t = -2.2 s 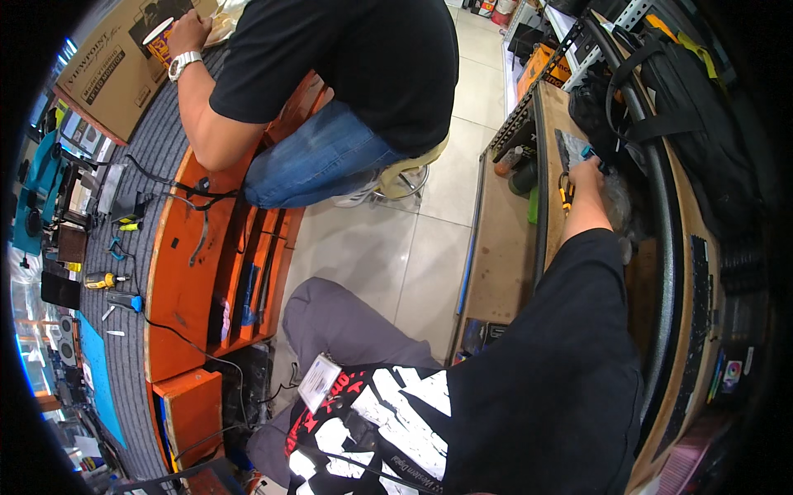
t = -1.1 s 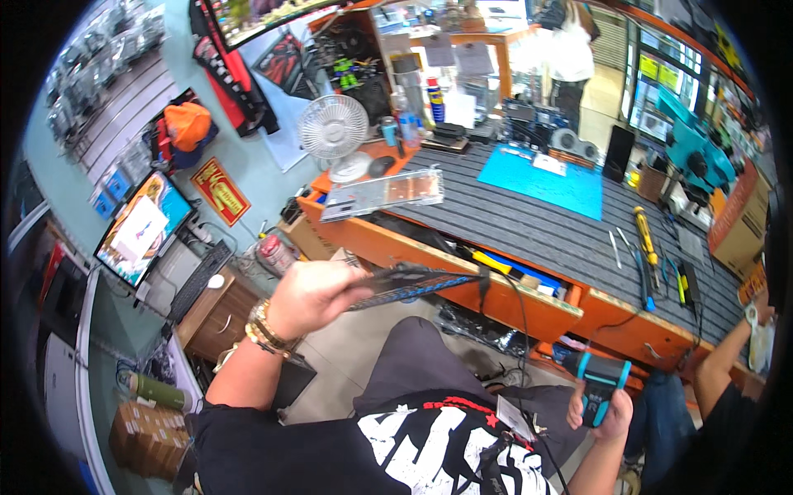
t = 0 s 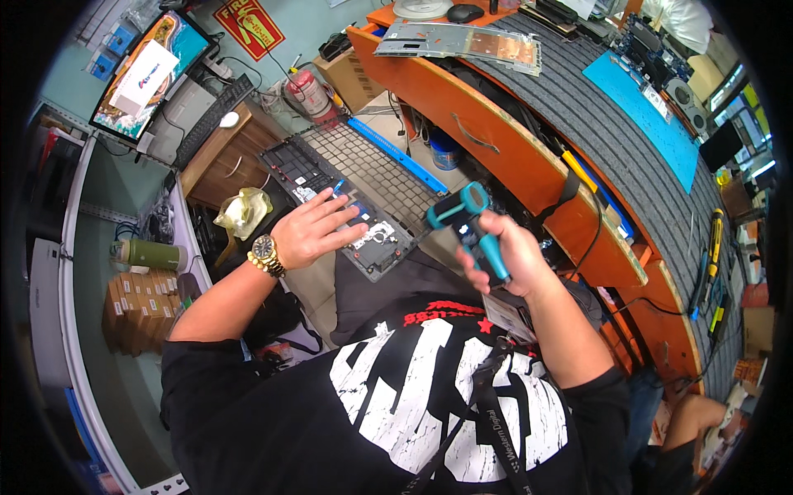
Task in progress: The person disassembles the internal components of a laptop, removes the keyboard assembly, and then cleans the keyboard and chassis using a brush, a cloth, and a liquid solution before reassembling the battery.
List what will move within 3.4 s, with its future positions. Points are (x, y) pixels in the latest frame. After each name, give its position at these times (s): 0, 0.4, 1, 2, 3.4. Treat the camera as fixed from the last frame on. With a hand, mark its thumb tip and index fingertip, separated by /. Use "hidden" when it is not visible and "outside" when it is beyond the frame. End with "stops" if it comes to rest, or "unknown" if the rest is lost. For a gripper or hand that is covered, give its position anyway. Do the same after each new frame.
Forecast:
teal and black handheld air blower: (473, 228) (449, 180) (399, 204) (637, 407) (392, 173)
black laptop keyboard frame with blue strip: (353, 192) (360, 205) (340, 196) (368, 204) (382, 234)
left hand: (336, 237)/(364, 226) (341, 245)/(368, 237) (343, 254)/(369, 242) (334, 234)/(355, 222) (354, 273)/(378, 263)
right hand: (484, 212)/(459, 224) (460, 166)/(439, 176) (402, 176)/(384, 218) (660, 407)/(634, 398) (398, 175)/(389, 168)

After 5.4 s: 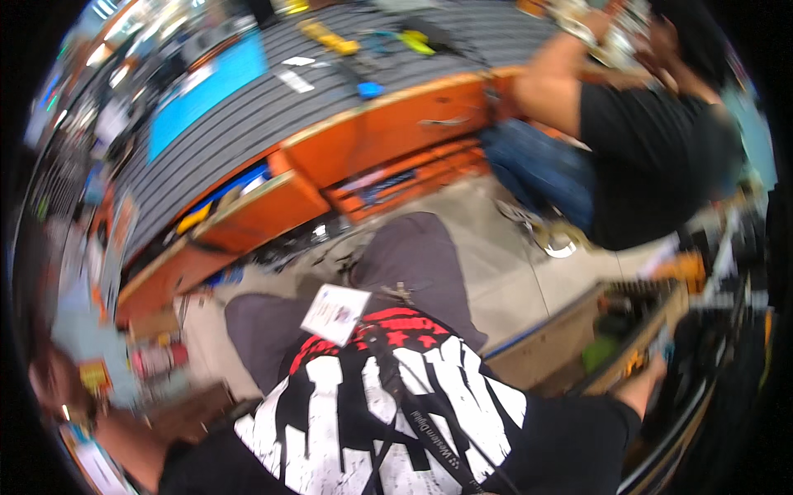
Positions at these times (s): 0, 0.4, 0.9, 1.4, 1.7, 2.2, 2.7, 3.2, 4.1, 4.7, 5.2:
black laptop keyboard frame with blue strip: (56, 247) (105, 211) (183, 74) (161, 95) (204, 167) (187, 170) (207, 169) stops
orange wooden drawer: (223, 241) (223, 241) (223, 241) (223, 241) (223, 241) (207, 254) (210, 293) (208, 300) stops
yellow-handled paintbrush: (198, 217) (198, 217) (198, 217) (198, 217) (198, 217) (198, 217) (198, 217) (209, 260) (406, 36) stops
left hand: (50, 321)/(39, 306) (65, 298)/(51, 266) unknown
right hand: (657, 342)/(656, 361) (659, 349)/(657, 355) (451, 129)/(451, 71) (214, 115)/(182, 95) (235, 168)/(202, 161) (227, 169)/(199, 162) (239, 190)/(217, 176) (217, 271)/(200, 238) (332, 94)/(324, 89) (326, 211)/(325, 210) (308, 216)/(311, 209)

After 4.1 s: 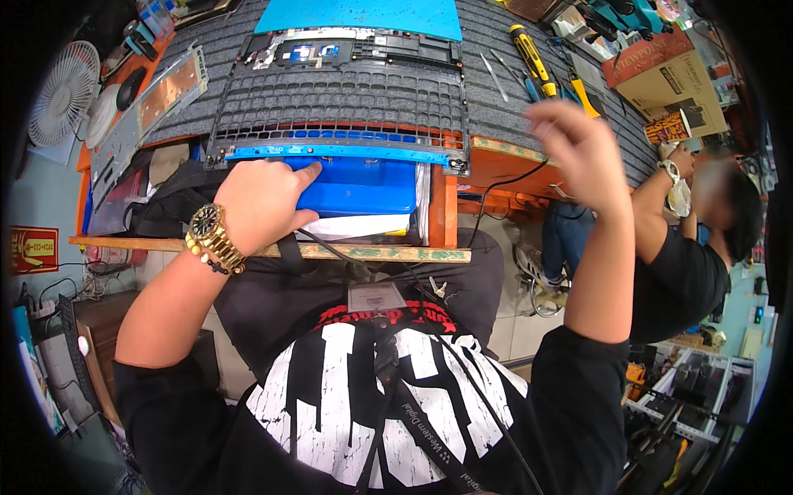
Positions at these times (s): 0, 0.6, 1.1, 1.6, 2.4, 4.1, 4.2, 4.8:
clear plastic packet with white label: (423, 198) (423, 198) (424, 198) (425, 194) (431, 195) (433, 183) (433, 185) (431, 205)
small pale blue square sheet: hidden hidden hidden hidden hidden (535, 208) (535, 209) (494, 199)
left hand: (306, 216)/(310, 168) (299, 217)/(307, 168) (306, 214)/(312, 168) (308, 212)/(314, 166) (326, 189)/(310, 165) (423, 200)/(435, 177) (425, 201)/(438, 176) (430, 232)/(432, 194)
right hand: (544, 134)/(534, 119) (460, 221)/(452, 215) (447, 218)/(441, 207) (448, 222)/(446, 217) (456, 202)/(448, 199) (557, 209)/(566, 209) (557, 210)/(565, 210) (503, 216)/(491, 187)

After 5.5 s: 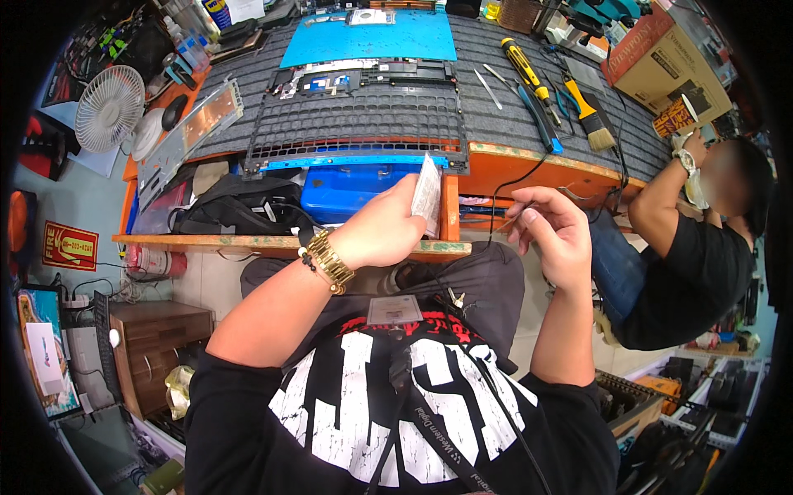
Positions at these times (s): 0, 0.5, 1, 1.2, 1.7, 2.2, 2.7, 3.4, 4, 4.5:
orange wooden drawer: (294, 245) (294, 245) (294, 245) (294, 245) (294, 245) (294, 245) (282, 240) (323, 213) (294, 218) (294, 218)
small pale blue square sheet: (515, 217) (514, 220) (509, 226) (511, 227) (512, 203) (477, 77) (456, 77) (485, 88) (481, 112) (473, 102)
left hand: (417, 221)/(434, 184) (418, 193)/(423, 200) (437, 201)/(417, 211) (447, 198)/(430, 213) (440, 195)/(438, 208) (407, 213)/(390, 210) (264, 213)/(259, 206) (277, 120)/(277, 118) (389, 116)/(383, 109) (479, 167)/(473, 140)
right hand: (525, 212)/(514, 194) (523, 216)/(513, 199) (523, 221)/(513, 205) (526, 223)/(517, 208) (543, 188)/(537, 185) (504, 75)/(494, 76) (484, 72)/(473, 77) (511, 88)/(508, 86) (507, 107)/(497, 91) (509, 101)/(503, 92)

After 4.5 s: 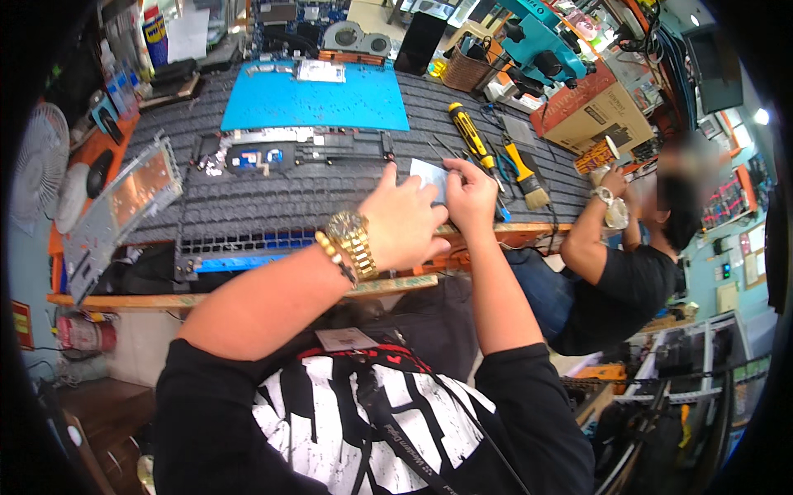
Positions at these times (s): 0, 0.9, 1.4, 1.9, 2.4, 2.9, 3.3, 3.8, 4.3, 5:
small black vape device: (110, 127) (110, 127) (110, 127) (109, 127) (111, 128) (152, 108) (471, 361) (535, 402) (543, 399) (540, 393)
left hand: (437, 246)/(428, 217) (443, 261)/(432, 206) (412, 207)/(396, 171) (114, 126)/(102, 141) (116, 124)/(105, 148) (160, 106)/(166, 106) (466, 353)/(513, 338) (543, 429)/(582, 397) (546, 382)/(575, 375) (543, 379)/(576, 370)
right hand: (455, 170)/(448, 160) (450, 162)/(454, 156) (457, 160)/(459, 159) (464, 159)/(464, 151) (465, 159)/(465, 153) (463, 159)/(463, 154) (454, 158)/(456, 153) stops

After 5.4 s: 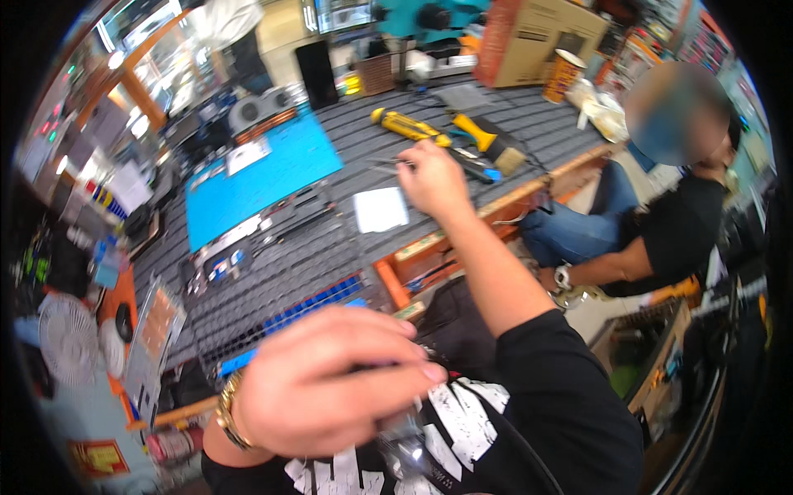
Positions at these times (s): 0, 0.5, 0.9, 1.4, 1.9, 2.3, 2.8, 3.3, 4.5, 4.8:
small black vape device: (401, 436) (108, 285) (113, 283) hidden hidden hidden hidden hidden hidden hidden
small dropper bottle with blue cap: hidden hidden hidden (115, 241) (121, 239) (147, 188) (384, 192) (380, 195) (385, 212) (379, 207)
left hand: (392, 387)/(429, 371) (116, 278)/(116, 279) (118, 277)/(117, 289) (113, 250)/(109, 255) (113, 234)/(113, 238) (128, 192)/(128, 195) (358, 180)/(350, 180) (356, 185)/(348, 204) (377, 204)/(357, 210) (372, 199)/(347, 217)
right hand: (403, 166)/(404, 160) (411, 162)/(412, 154) (413, 162)/(414, 155) (416, 164)/(416, 156) (414, 165)/(414, 157) (408, 154)/(404, 143) (391, 175)/(375, 198) (385, 186)/(373, 200) (400, 202)/(383, 200) (402, 202)/(384, 196)

